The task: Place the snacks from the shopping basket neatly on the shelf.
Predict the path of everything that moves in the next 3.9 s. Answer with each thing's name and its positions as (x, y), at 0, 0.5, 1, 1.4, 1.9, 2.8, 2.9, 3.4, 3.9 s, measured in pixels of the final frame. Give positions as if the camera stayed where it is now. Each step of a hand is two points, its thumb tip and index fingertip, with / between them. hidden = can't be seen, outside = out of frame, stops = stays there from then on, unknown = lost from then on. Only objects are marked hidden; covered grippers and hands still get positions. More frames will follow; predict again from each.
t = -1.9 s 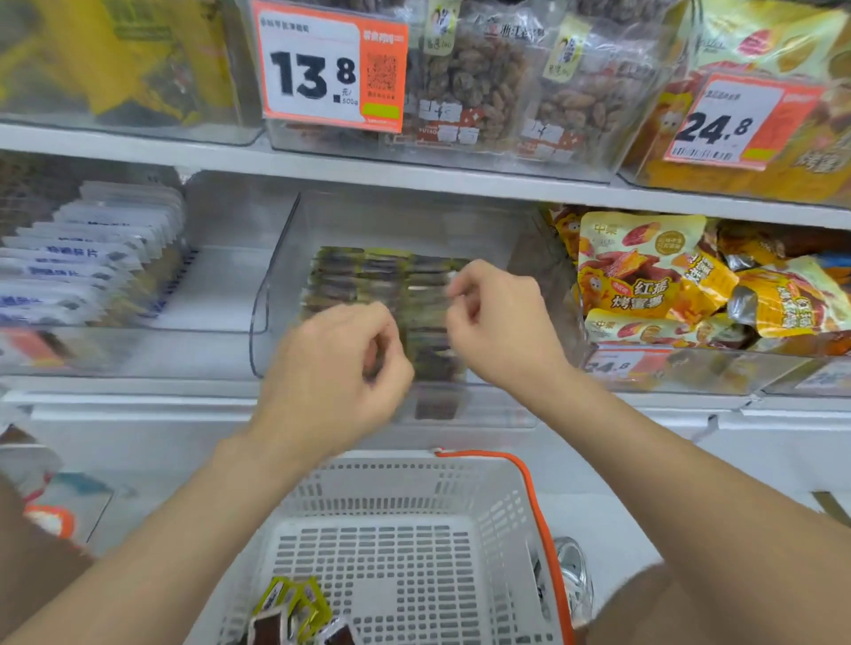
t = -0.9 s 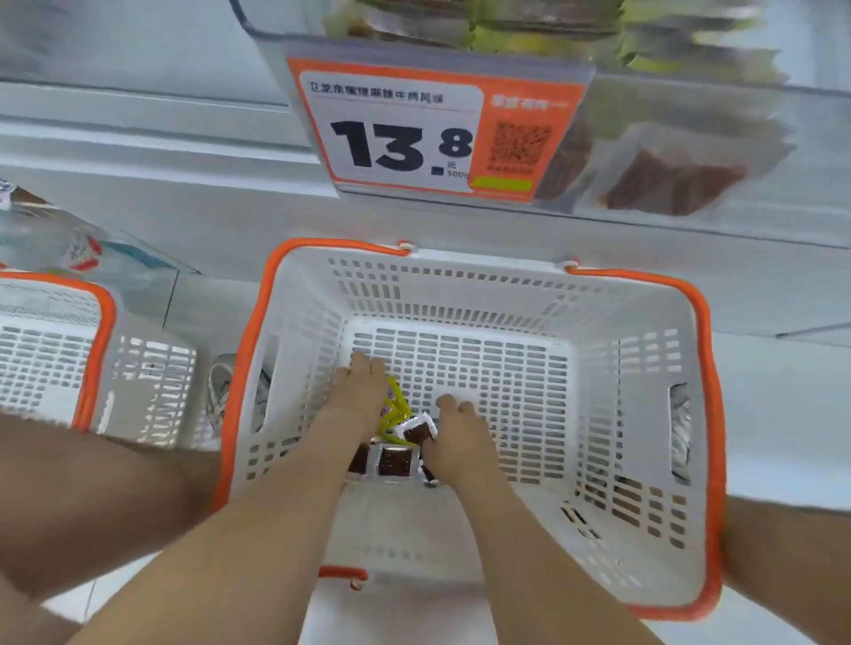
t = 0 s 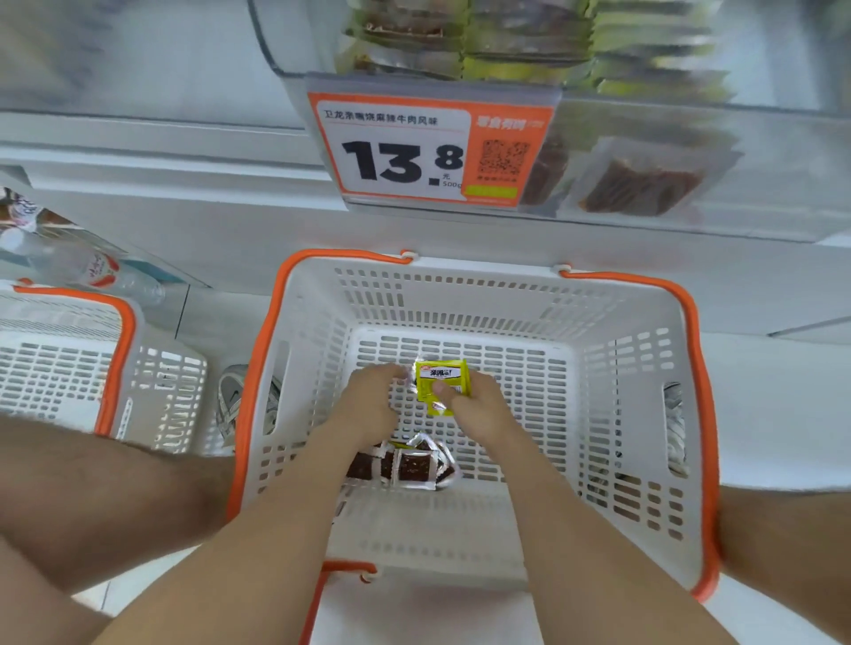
bunch of yellow snack packets: (436, 383) (453, 383) (489, 349) (485, 378) (491, 393) (472, 384) (502, 375) (563, 379) hidden
left hand: (387, 410)/(409, 380) (426, 338)/(439, 341) (408, 301)/(405, 296) (427, 318)/(439, 267) (469, 331)/(492, 289) (404, 226)/(494, 233) (415, 226)/(490, 227) (537, 256)/(576, 229) unknown
right hand: (434, 383)/(428, 379) (463, 357)/(445, 358) (541, 319)/(538, 302) (530, 323)/(508, 336) (465, 352)/(523, 319) (486, 348)/(509, 328) (493, 331)/(583, 239) (522, 328)/(528, 251) unknown

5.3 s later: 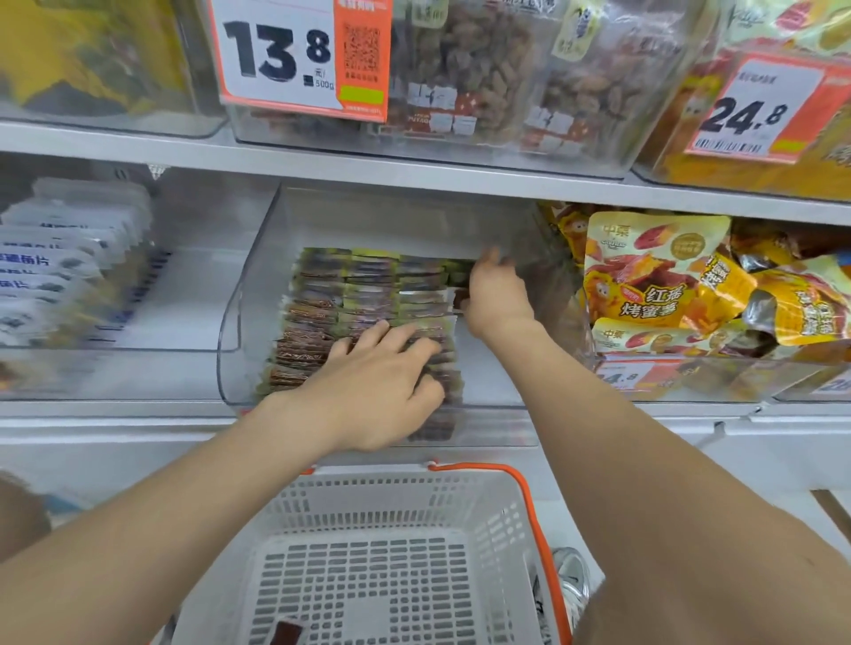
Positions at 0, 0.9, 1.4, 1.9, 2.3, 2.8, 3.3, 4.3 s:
bunch of yellow snack packets: outside outside outside outside outside (339, 615) (364, 604) (330, 577)
left hand: (433, 373)/(439, 347) (441, 366)/(427, 353) (353, 555)/(319, 557) outside/(288, 605) outside (311, 639)/(323, 597) (339, 606)/(335, 601) (311, 596)/(340, 573)
right hand: (476, 307)/(492, 263) (484, 300)/(499, 268) (391, 491)/(393, 495) outside/(355, 633) outside outside/(374, 626) (370, 622)/(387, 597) (348, 569)/(357, 542)

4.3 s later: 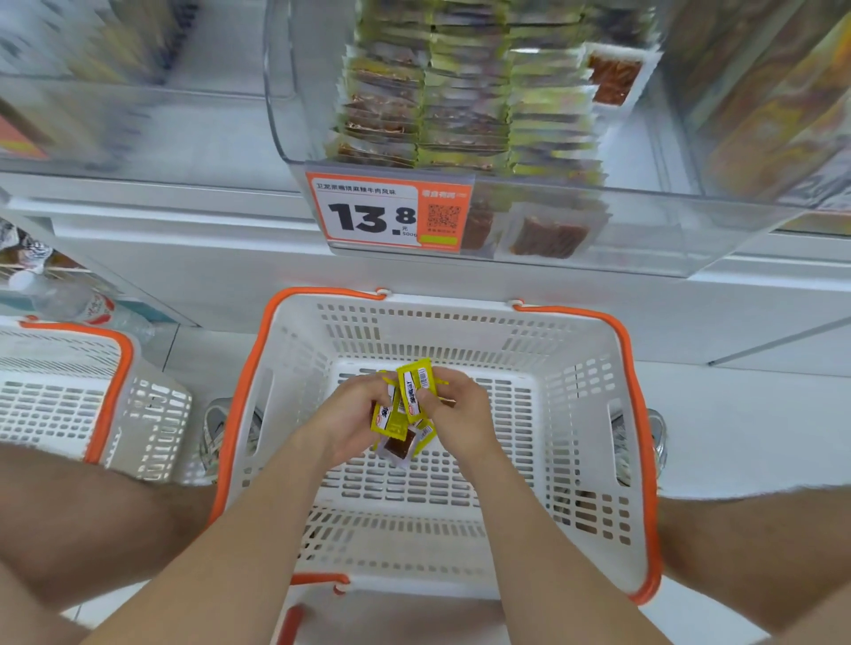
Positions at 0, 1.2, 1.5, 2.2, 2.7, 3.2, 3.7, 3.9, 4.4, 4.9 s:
bunch of yellow snack packets: (406, 398) (426, 382) (417, 383) (378, 418) (388, 394) (358, 398) (388, 384) (393, 370) (391, 354) (386, 374)
left hand: (386, 412)/(413, 397) (403, 402)/(414, 361) (415, 396)/(408, 360) (372, 418)/(374, 402) (376, 402)/(373, 387) (350, 401)/(349, 388) (380, 392)/(387, 375) (386, 375)/(389, 354) (371, 326)/(393, 325) (375, 352)/(387, 340)
right hand: (420, 394)/(429, 373) (450, 382)/(460, 372) (425, 386)/(427, 403) (436, 408)/(430, 384) (409, 397)/(417, 392) (396, 453)/(422, 416) (386, 406)/(407, 399) (391, 410)/(401, 386) (433, 377)/(434, 365) (498, 345)/(447, 339)

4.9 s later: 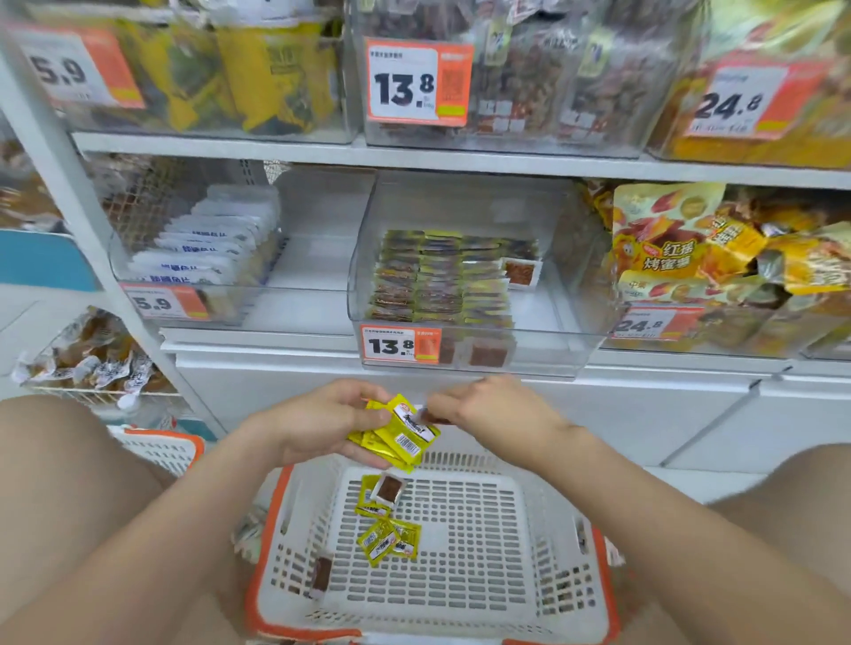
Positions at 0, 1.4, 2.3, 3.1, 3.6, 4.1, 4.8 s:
bunch of yellow snack packets: (398, 432) (442, 374) (522, 280) (525, 283) stops
left hand: (392, 418)/(397, 415) (453, 372)/(468, 326) (477, 311)/(469, 308) (476, 316)/(466, 314) (389, 472)/(375, 479) (329, 555)/(335, 543) (332, 534)/(338, 532)
right hand: (463, 415)/(432, 410) (470, 373)/(448, 312) (527, 289)/(543, 265) (548, 288)/(548, 281) (434, 460)/(434, 463) (400, 532)/(421, 526) (404, 543)/(408, 526)

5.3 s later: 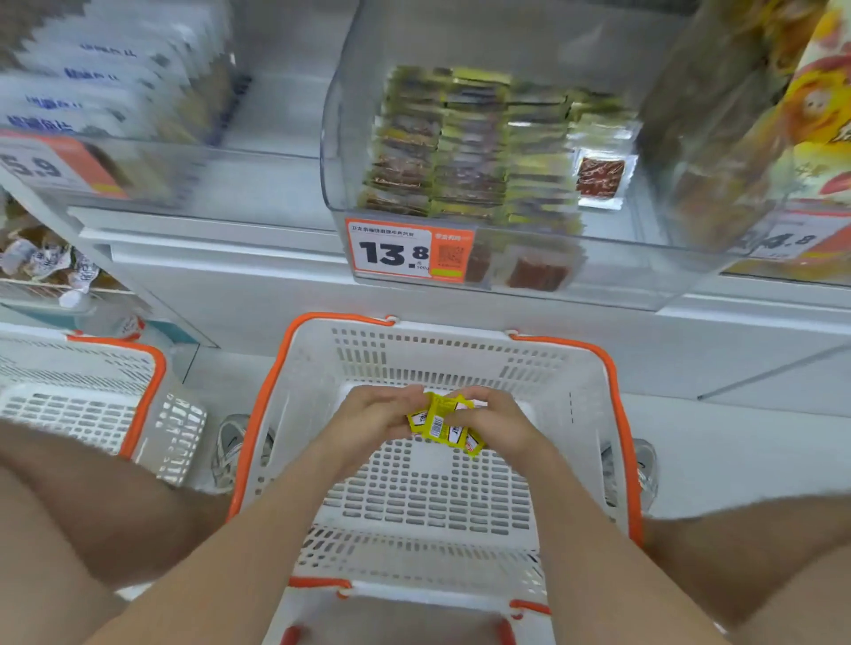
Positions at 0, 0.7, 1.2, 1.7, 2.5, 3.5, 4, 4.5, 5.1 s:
bunch of yellow snack packets: (445, 422) (444, 391) (412, 396) (359, 407) (372, 416) (402, 397) (393, 370) (377, 361) (410, 365)
left hand: (426, 408)/(429, 403) (396, 392)/(393, 382) (408, 368)/(412, 384) (342, 420)/(346, 434) (365, 414)/(366, 412) (371, 380)/(387, 372) (405, 348)/(418, 357) (380, 343)/(385, 333) (398, 361)/(419, 342)
right hand: (447, 422)/(446, 411) (484, 369)/(483, 372) (419, 408)/(415, 376) (422, 415)/(419, 394) (396, 412)/(396, 398) (411, 400)/(438, 362) (371, 409)/(405, 381) (395, 371)/(413, 362) (418, 342)/(440, 345)

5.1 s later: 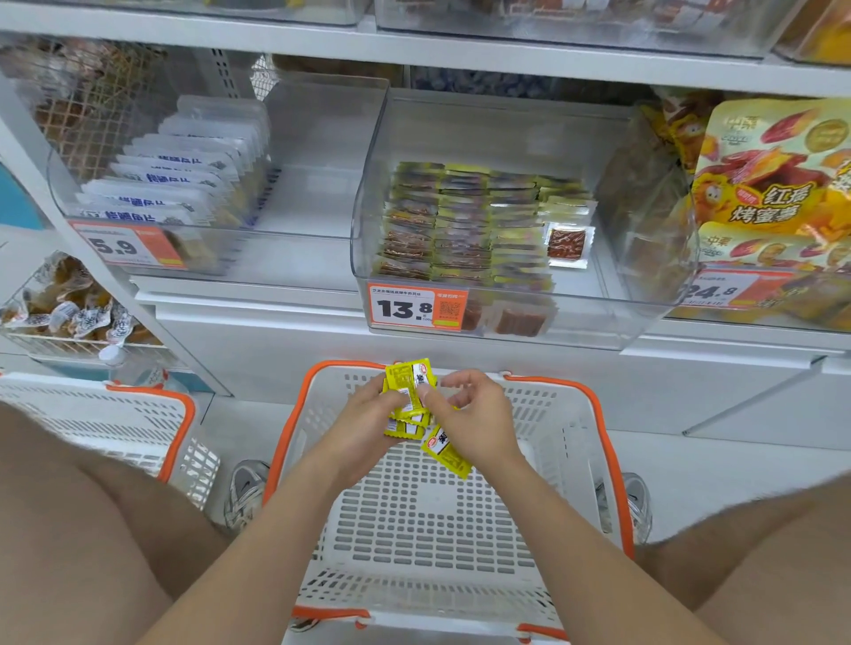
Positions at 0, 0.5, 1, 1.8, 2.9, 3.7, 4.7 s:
bunch of yellow snack packets: (416, 403) (426, 401) (436, 428) (575, 259) (546, 214) (565, 257) (563, 257)
left hand: (405, 400)/(423, 384) (416, 411)/(433, 384) (441, 416)/(459, 417) (547, 292)/(540, 202) (550, 228)/(543, 198) (536, 267)/(536, 234) (563, 263)/(566, 217)
right hand: (423, 383)/(441, 386) (446, 396)/(453, 391) (430, 480)/(432, 396) (577, 251)/(561, 249) (549, 226)/(570, 149) (588, 274)/(577, 250) (568, 264)/(586, 205)

